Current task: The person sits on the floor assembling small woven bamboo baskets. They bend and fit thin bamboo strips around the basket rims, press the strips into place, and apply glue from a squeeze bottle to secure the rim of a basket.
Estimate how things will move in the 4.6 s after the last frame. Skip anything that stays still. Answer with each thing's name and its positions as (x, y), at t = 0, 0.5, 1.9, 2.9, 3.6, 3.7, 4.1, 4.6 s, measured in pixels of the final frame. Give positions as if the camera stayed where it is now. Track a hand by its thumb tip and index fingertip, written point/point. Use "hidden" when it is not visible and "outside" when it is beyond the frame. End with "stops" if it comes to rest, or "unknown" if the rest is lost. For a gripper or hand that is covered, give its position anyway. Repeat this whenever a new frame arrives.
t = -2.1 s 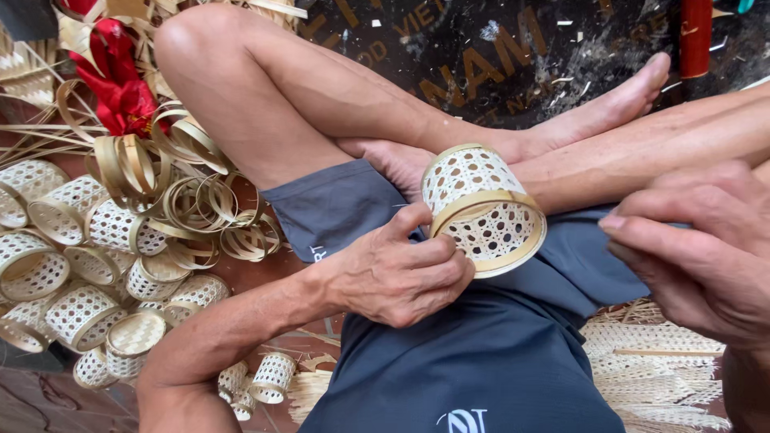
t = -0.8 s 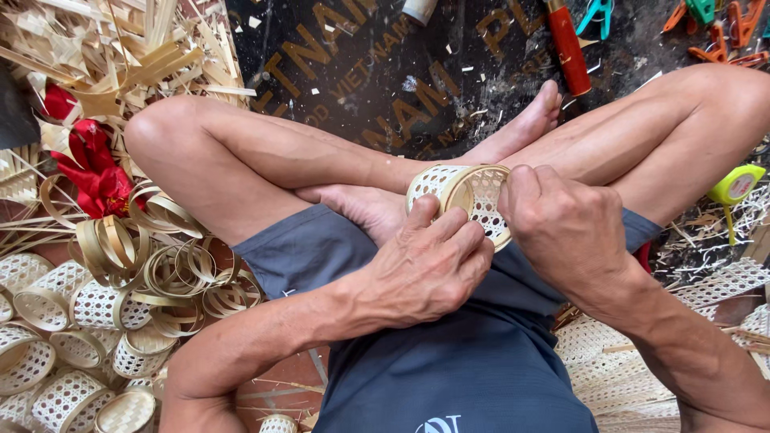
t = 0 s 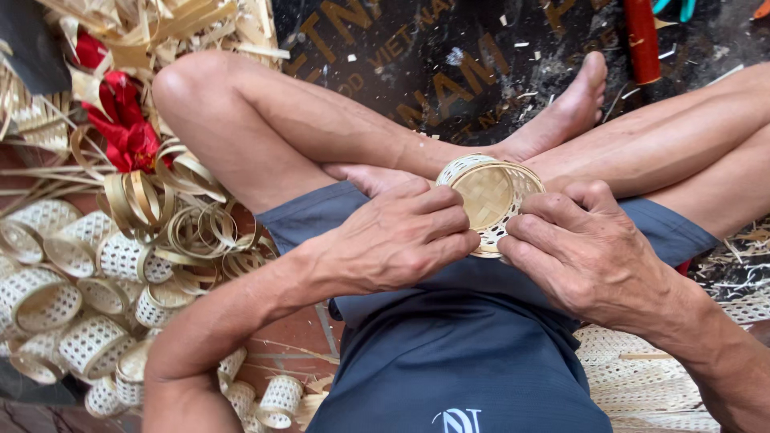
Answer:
small woven bamboo basket: (490, 202) (486, 212) (489, 211) (483, 216) (482, 212) (483, 212) (479, 213) (472, 214)
left hand: (456, 258)/(476, 240) (449, 290)/(442, 277) (422, 238)/(440, 215) (451, 295)/(470, 267) (448, 282)/(463, 257) (450, 279)/(468, 254) (446, 277)/(464, 249) (446, 275)/(463, 248)
right hand: (515, 262)/(505, 241) (522, 276)/(508, 262) (519, 277)/(495, 258) (495, 295)/(486, 263) (499, 269)/(499, 247) (506, 267)/(501, 246) (515, 267)/(503, 251) (509, 272)/(492, 252)

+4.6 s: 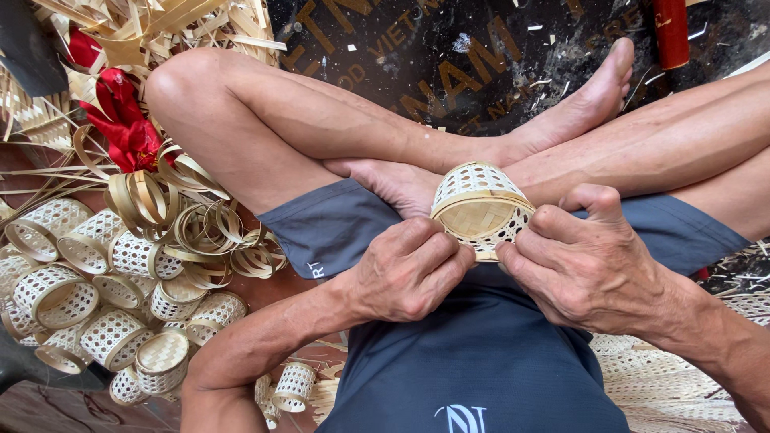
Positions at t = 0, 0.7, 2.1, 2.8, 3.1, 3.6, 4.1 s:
small woven bamboo basket: (481, 210) (486, 205) (505, 239) (489, 235) (486, 226) (468, 180) (454, 167)
left hand: (454, 274)/(471, 248) (453, 274)/(474, 251) (470, 284)/(485, 253) (460, 234)/(454, 189) (444, 218)/(449, 180) (449, 208)/(445, 179) (421, 187)/(422, 149)
right hand: (519, 270)/(501, 250) (506, 270)/(488, 245) (519, 220)/(532, 202) (560, 206)/(550, 199) (543, 230)/(544, 212) (506, 200)/(506, 182) (493, 192)/(506, 166)

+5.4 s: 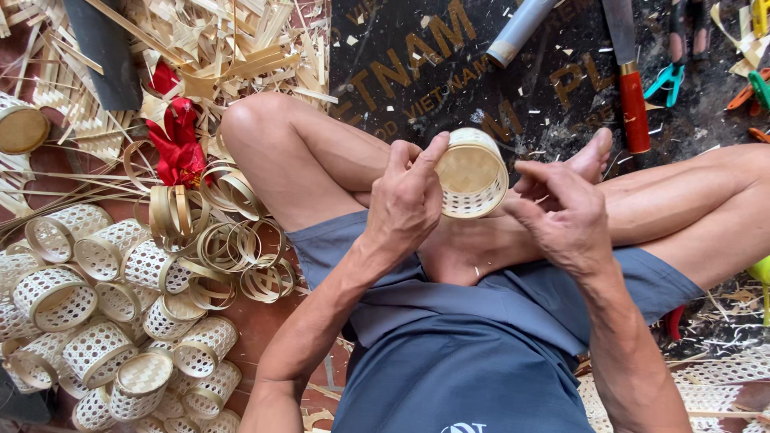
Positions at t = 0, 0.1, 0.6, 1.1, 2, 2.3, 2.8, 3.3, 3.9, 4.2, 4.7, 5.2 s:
small woven bamboo basket: (469, 173) (480, 167) (476, 141) (484, 141) (478, 128) stops
long thin bamboo strip: hidden hidden outside outside (476, 40) outside outside outside outside outside outside (519, 7)
wide dark grey pipe: (106, 52) (106, 52) (106, 52) (106, 52) (106, 52) (106, 52) (106, 52) (101, 3) (79, 99) (214, 43) (234, 61) (224, 65)
left hand: (428, 176)/(444, 135) (445, 178)/(452, 136) (454, 147)/(450, 122) (459, 154)/(458, 130) (437, 122)/(433, 132) (270, 10)/(277, 19) (301, 16)/(305, 24) (181, 37)/(129, 18) (132, 98)/(174, 78) (324, 103)/(328, 33) (329, 108)/(358, 39) (281, 92)/(364, 69)
right hand: (502, 199)/(517, 162) (509, 181)/(520, 159) (509, 143)/(512, 136) outside (495, 7)/(493, 10) (506, 26)/(503, 20) (502, 39)/(499, 38) (515, 6)/(517, 5) outside outside outside outside

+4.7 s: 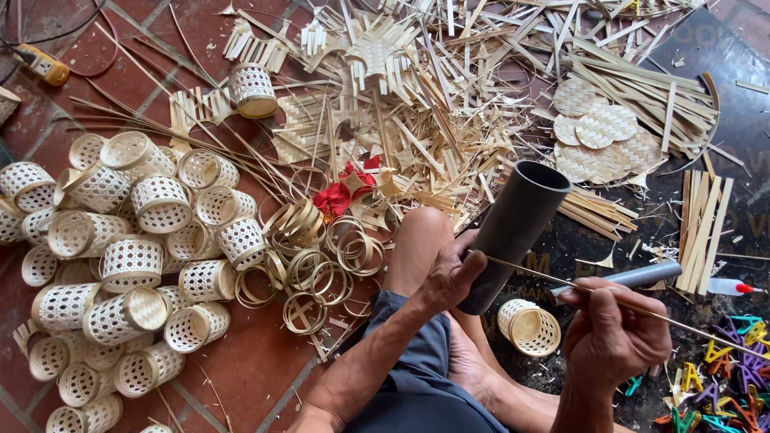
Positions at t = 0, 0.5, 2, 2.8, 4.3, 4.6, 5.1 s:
long thin bamboo strip: (626, 306) (606, 301) (628, 258) (591, 328) (422, 404) (461, 303) (435, 220)
wide dark grey pipe: (511, 238) (477, 219) (614, 240) (599, 344) (508, 404) (539, 337) (462, 226)
left hand: (480, 261)/(496, 234) (443, 225)/(482, 246) (541, 203)/(568, 203) (529, 324)/(555, 301) (437, 374)/(433, 420) (424, 296)/(437, 322) (382, 209)/(402, 220)
right hand: (608, 288)/(605, 292) (689, 318)/(656, 315) (696, 293)/(685, 279) (667, 248)/(647, 243) outside/(502, 347) (550, 329)/(557, 252) (455, 246)/(480, 230)

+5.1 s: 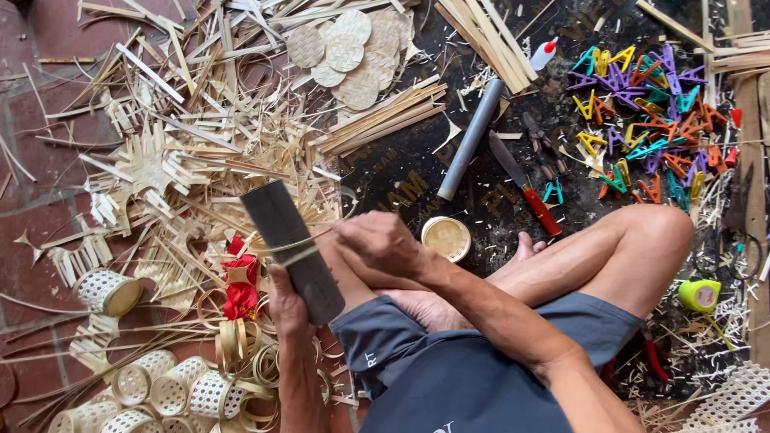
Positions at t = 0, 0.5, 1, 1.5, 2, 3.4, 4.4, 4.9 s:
long thin bamboo strip: (301, 247) (418, 139) (432, 256) (354, 167) (363, 160) (471, 219) (416, 284) (359, 350)
wide dark grey pipe: (292, 250) (245, 225) (251, 226) stops
red-handled knife: (526, 185) (526, 185) (526, 185) (526, 185) (530, 193) (532, 258) (520, 229) (542, 188)
left hand: (272, 272)/(307, 254) (252, 222)/(244, 231) (262, 200)/(289, 194) (352, 199)/(359, 203) (393, 207)/(407, 209) (416, 302)/(428, 302) (391, 357)/(393, 365) (361, 321)/(362, 330)
right hand: (340, 243)/(336, 218) (459, 116)/(464, 111) (450, 147)/(447, 137) (503, 132)/(508, 128) (517, 137)/(520, 135) (499, 202)/(487, 185) (483, 167)/(470, 156) (539, 96)/(535, 80)

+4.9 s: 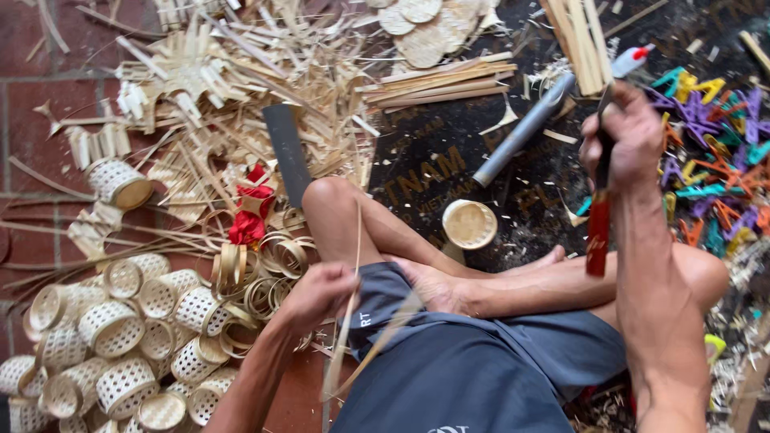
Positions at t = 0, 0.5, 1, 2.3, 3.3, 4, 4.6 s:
long thin bamboo strip: (351, 307) (486, 175) (534, 182) (554, 151) (520, 147) (477, 164) (432, 176)
red-handled knife: (600, 192) (456, 266) (508, 250) (538, 223) (531, 206) (504, 215) (446, 219)
left hand: (360, 280)/(359, 289) (417, 173)/(416, 171) (424, 232)/(431, 240) (400, 249)/(403, 236) (383, 237)/(387, 225) (386, 240)/(387, 227) (390, 225)/(394, 215)
right hand: (610, 104)/(611, 86) (449, 201)/(437, 177) (496, 204)/(484, 188) (532, 173)/(532, 154) (535, 155)/(535, 140) (512, 156)/(510, 141) (456, 174)/(450, 163)

